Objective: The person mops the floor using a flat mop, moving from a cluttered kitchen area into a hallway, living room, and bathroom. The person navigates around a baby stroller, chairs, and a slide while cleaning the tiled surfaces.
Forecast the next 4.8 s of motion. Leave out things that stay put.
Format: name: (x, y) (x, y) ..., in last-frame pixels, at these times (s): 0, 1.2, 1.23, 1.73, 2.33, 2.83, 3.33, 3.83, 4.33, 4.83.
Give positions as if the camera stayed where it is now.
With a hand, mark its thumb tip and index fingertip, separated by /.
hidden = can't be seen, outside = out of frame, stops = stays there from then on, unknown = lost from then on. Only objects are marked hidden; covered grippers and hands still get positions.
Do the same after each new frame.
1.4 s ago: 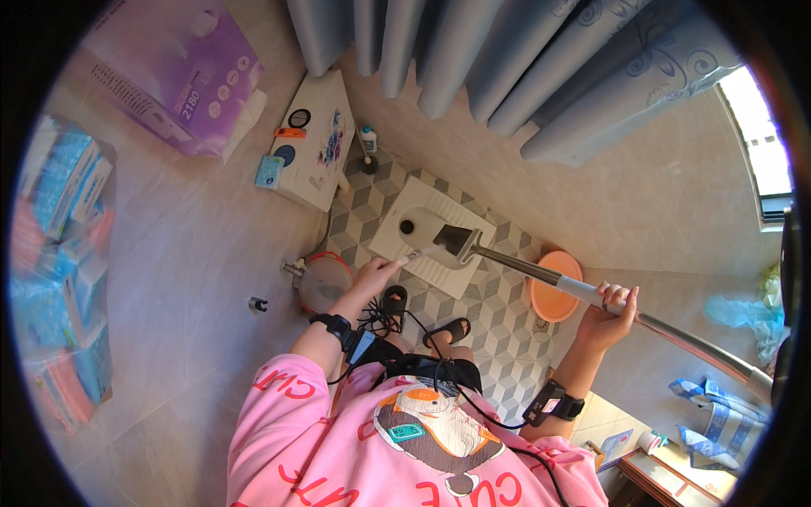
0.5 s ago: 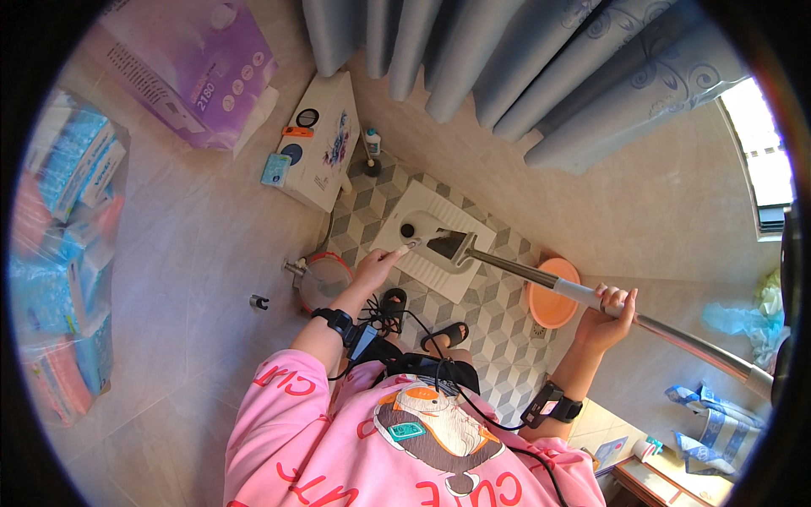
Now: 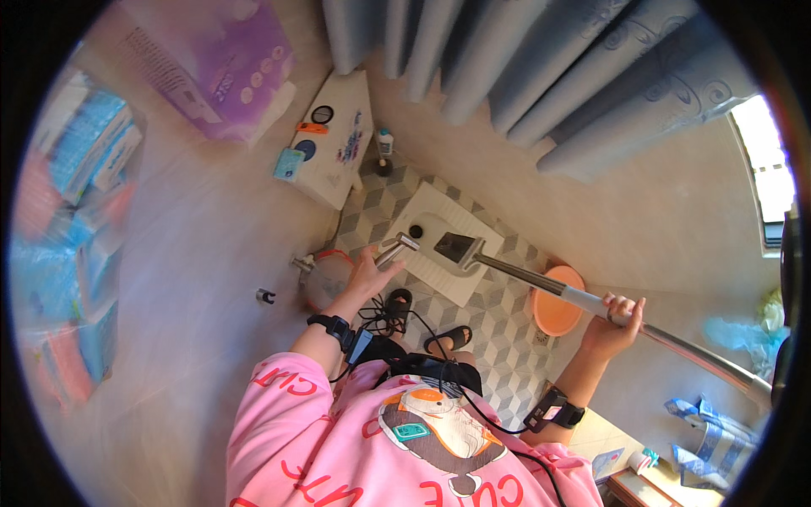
flat mop with long silver handle: (579, 298) (571, 301) (570, 301) (569, 396) (564, 496) outside outside outside outside outside
chrome handheld bidet sprayer: (394, 250) (246, 300) (247, 298) hidden hidden hidden hidden hidden hidden hidden
left hand: (390, 258)/(376, 255) (271, 295)/(264, 295) (278, 296)/(269, 296) (408, 216)/(408, 214) (596, 365)/(601, 361) (620, 449)/(620, 450) (637, 461)/(637, 460) (641, 473)/(640, 473) (633, 488)/(631, 488) (652, 475)/(651, 475)
right hand: (643, 305)/(630, 313) (639, 301)/(626, 309) (640, 302)/(626, 312) (632, 424)/(613, 428) outside outside outside outside outside outside

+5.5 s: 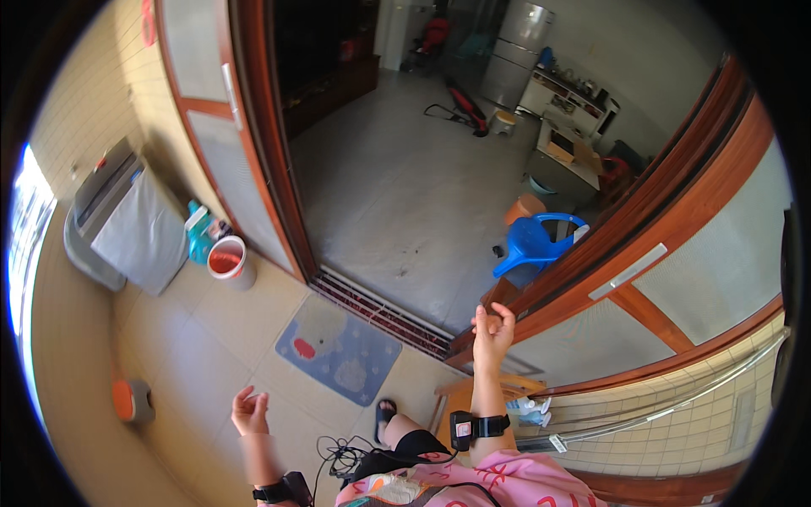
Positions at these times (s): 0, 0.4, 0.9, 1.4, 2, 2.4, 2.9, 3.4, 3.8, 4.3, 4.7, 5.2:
left hand: (258, 395)/(249, 389) (256, 223)/(278, 240) (340, 99)/(350, 111) (335, 76)/(341, 87) (358, 56)/(359, 61) (373, 51)/(372, 54) (387, 42)/(386, 44) (405, 34)/(405, 35) (427, 31)/(427, 32) (450, 32)/(449, 33) (469, 33)/(469, 34) (465, 31)/(465, 32)
right hand: (479, 308)/(492, 304) (416, 172)/(417, 178) (428, 106)/(432, 110) (437, 77)/(433, 85) (442, 52)/(439, 57) (440, 40)/(439, 44) (445, 36)/(443, 39) (463, 35)/(460, 38) (475, 34)/(471, 35) (486, 34)/(483, 36) (490, 33)/(488, 35) (497, 34)/(495, 35)

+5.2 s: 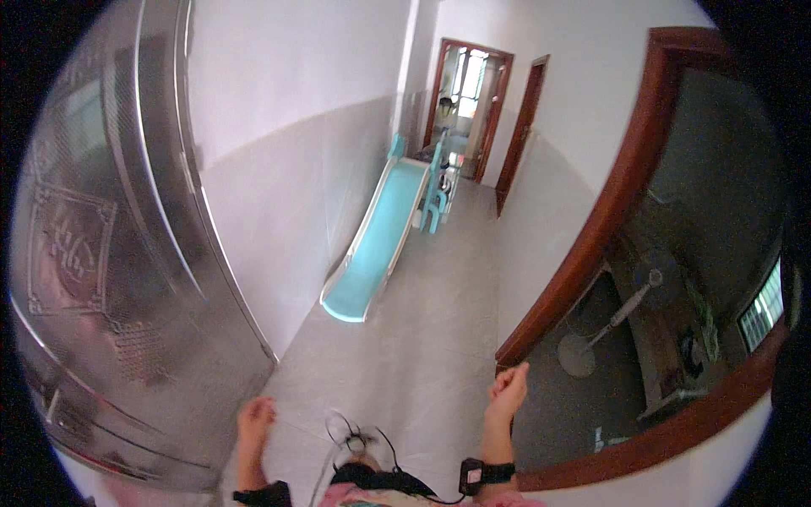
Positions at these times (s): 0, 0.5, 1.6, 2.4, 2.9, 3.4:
left hand: (269, 406)/(273, 404) (393, 230)/(392, 227) (457, 145)/(456, 146) (479, 130)/(479, 131) (489, 135)/(489, 136) (507, 138)/(507, 140)
right hand: (525, 364)/(509, 381) (510, 232)/(502, 242) (512, 156)/(509, 158) (516, 137)/(516, 139) (533, 142)/(534, 146) (534, 140)/(536, 146)

